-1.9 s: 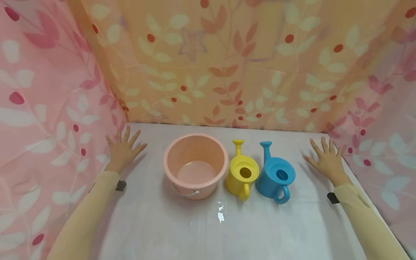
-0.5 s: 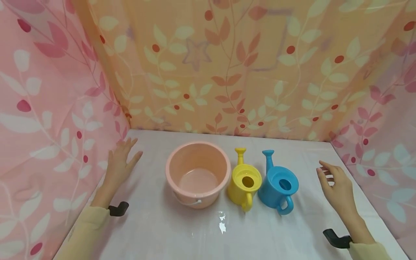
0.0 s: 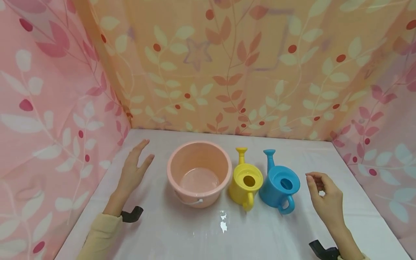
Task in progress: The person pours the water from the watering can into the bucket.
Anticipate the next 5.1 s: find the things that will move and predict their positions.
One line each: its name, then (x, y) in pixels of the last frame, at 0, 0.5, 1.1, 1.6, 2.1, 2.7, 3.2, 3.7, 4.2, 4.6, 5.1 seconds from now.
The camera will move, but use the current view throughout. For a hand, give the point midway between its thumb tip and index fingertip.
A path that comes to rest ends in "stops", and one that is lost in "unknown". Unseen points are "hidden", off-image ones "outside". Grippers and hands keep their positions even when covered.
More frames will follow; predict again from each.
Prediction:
yellow watering can: (246, 182) (246, 182) (246, 182) (246, 181) (246, 181) (246, 182) (247, 182) (253, 177) (256, 177) stops
left hand: (149, 149) (170, 153) (181, 151) (182, 152) unknown
right hand: (309, 177) (284, 191) (253, 201) (246, 198) (245, 197) (252, 200) (255, 197) (264, 194) (271, 192) (278, 193) (280, 192)

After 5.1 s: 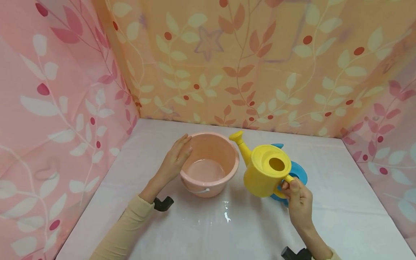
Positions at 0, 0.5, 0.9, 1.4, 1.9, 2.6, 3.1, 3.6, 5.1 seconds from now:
yellow watering can: (266, 170) (263, 172) (260, 173) (259, 173) (259, 173) stops
right hand: (288, 186) (287, 186) (285, 185) (284, 182) (284, 178) (285, 176) (285, 175) (284, 173) (283, 171)

